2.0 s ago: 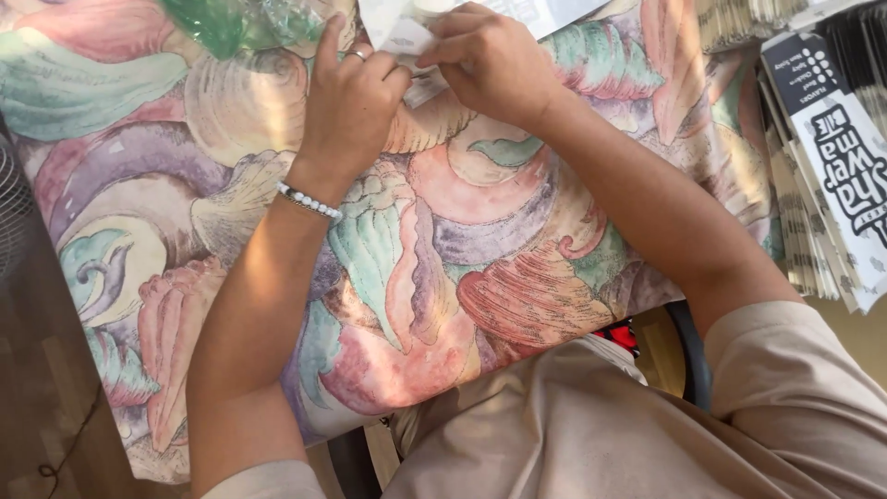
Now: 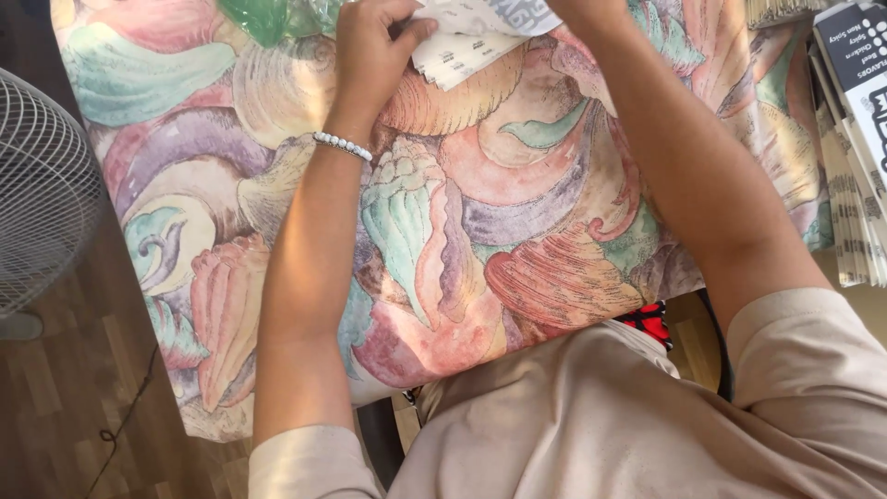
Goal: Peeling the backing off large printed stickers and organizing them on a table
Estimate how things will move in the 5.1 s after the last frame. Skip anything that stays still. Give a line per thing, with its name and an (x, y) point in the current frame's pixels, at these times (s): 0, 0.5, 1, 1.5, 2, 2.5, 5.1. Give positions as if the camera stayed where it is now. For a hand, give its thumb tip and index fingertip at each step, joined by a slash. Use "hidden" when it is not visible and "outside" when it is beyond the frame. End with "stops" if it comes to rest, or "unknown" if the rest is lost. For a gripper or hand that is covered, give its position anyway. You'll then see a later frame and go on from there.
white printed shawarma wrapper sheet: (485, 11) (485, 29) (485, 51) (481, 69) (477, 80) (479, 80) (526, 212)

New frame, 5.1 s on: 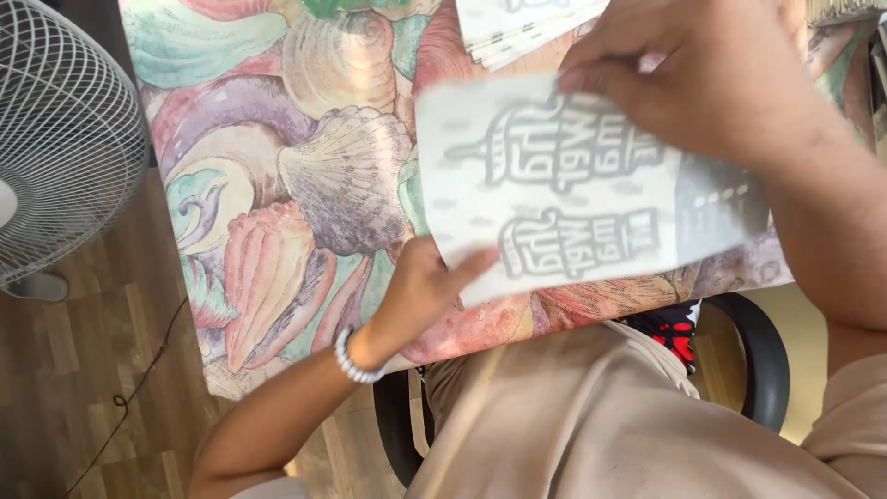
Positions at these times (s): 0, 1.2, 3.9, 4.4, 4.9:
white printed shawarma wrapper sheet: (582, 187) (559, 201) stops
left hand: (494, 256)/(450, 283) (460, 133)/(466, 132) (453, 127)/(461, 131) (454, 135)/(467, 133) (449, 142)/(462, 135)
right hand: (571, 72)/(568, 72) (610, 105)/(589, 115) unknown

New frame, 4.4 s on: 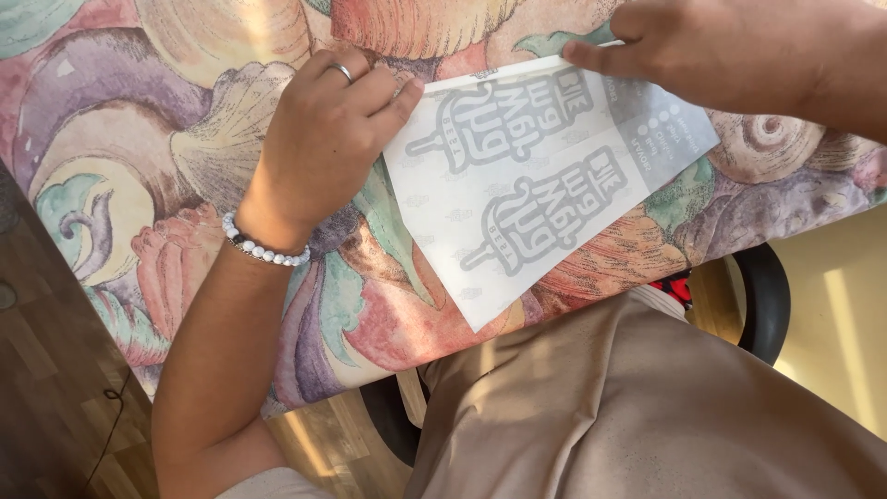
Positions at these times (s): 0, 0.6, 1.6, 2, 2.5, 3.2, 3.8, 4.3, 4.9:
left hand: (398, 91)/(417, 84) (393, 101)/(409, 89) (391, 104)/(436, 87) (416, 136)/(456, 73) (430, 121)/(482, 67) (440, 115)/(459, 68) (432, 118)/(475, 65) (415, 110)/(450, 67) (430, 125)/(454, 76)
right hand: (664, 26)/(578, 39) (654, 26)/(538, 55) (653, 29)/(513, 58) (650, 35)/(524, 54) (656, 25)/(597, 34) (524, 81)/(520, 84) (518, 70)/(517, 86) (643, 28)/(633, 60) (685, 38)/(660, 59)

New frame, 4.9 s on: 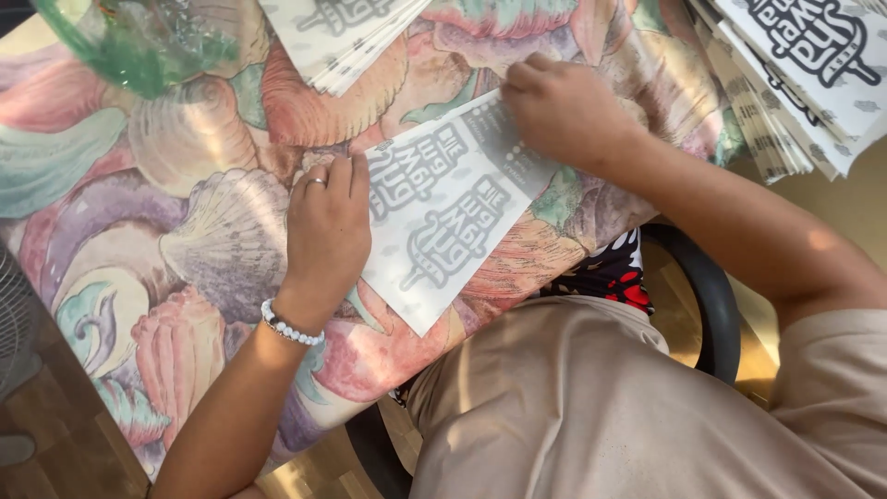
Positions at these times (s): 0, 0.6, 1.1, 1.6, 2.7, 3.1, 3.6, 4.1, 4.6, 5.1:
white printed shawarma wrapper sheet: (450, 205) (447, 203) (454, 191) (439, 98) (478, 131) (457, 148) (457, 145) (461, 141) (475, 158) (467, 160)
left hand: (347, 193)/(358, 155) (398, 179)/(371, 155) (420, 162)/(401, 152) (387, 170)/(392, 157) (295, 210)/(313, 135) (366, 179)/(359, 149) (346, 176)/(347, 165) (340, 182)/(341, 171) (393, 235)/(397, 230) (384, 241)/(391, 238)
right hand: (517, 94)/(509, 111) (527, 100)/(511, 106) (527, 77)/(542, 10) (497, 109)/(490, 83) (465, 62)/(458, 45) (434, 100)/(451, 100) (413, 105)/(415, 96) (432, 262)/(432, 250) (428, 275)/(423, 256) (413, 232)/(417, 228)

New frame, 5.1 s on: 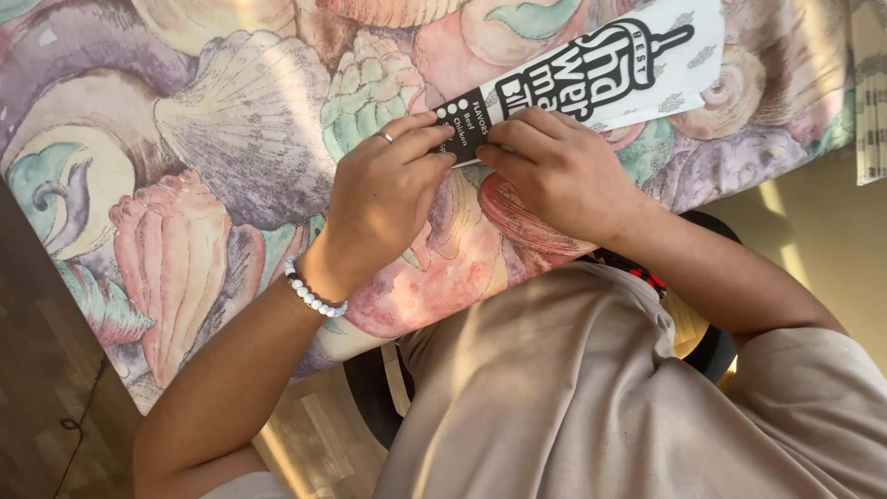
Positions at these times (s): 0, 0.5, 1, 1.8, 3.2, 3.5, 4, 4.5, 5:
white printed shawarma wrapper sheet: (575, 80) (577, 76) (570, 79) (566, 90) (568, 95) (568, 90) (551, 94) (548, 97) (559, 96)
left hand: (444, 162)/(450, 161) (437, 167)/(452, 162) (444, 169)/(449, 169) (422, 167)/(436, 180) (436, 161)/(451, 167) (443, 159)/(454, 161) (441, 159)/(453, 159) (451, 172)/(502, 146) (457, 147)/(478, 150)
right hand: (489, 156)/(487, 154) (479, 152)/(486, 149) (501, 145)/(492, 149) (598, 121)/(590, 124) (647, 116)/(643, 113) (628, 98)/(606, 98) (531, 67)/(572, 93) (578, 108)/(603, 111) (670, 108)/(645, 109)

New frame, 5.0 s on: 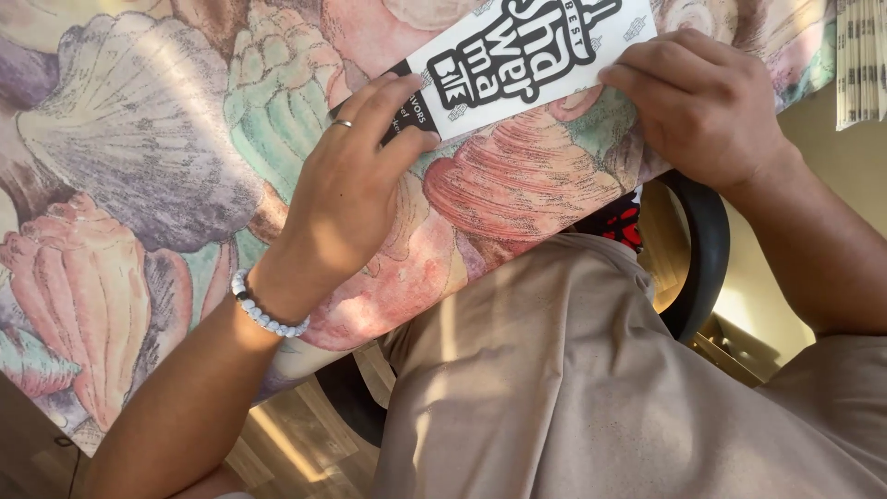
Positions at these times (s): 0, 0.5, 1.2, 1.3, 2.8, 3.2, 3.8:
white printed shawarma wrapper sheet: (506, 67) (519, 50) (514, 52) (511, 53) (495, 89) (535, 125) (704, 40)
left hand: (393, 140)/(420, 141) (416, 135)/(447, 111) (410, 161)/(459, 107) (378, 162)/(423, 110) (428, 112)/(439, 44) (471, 108)/(474, 68) outside
right hand: (633, 68)/(606, 71) (477, 79)/(467, 29) (588, 105)/(573, 95) (624, 93)/(601, 93) (465, 63)/(449, 30) (504, 80)/(515, 73) (856, 7)/outside

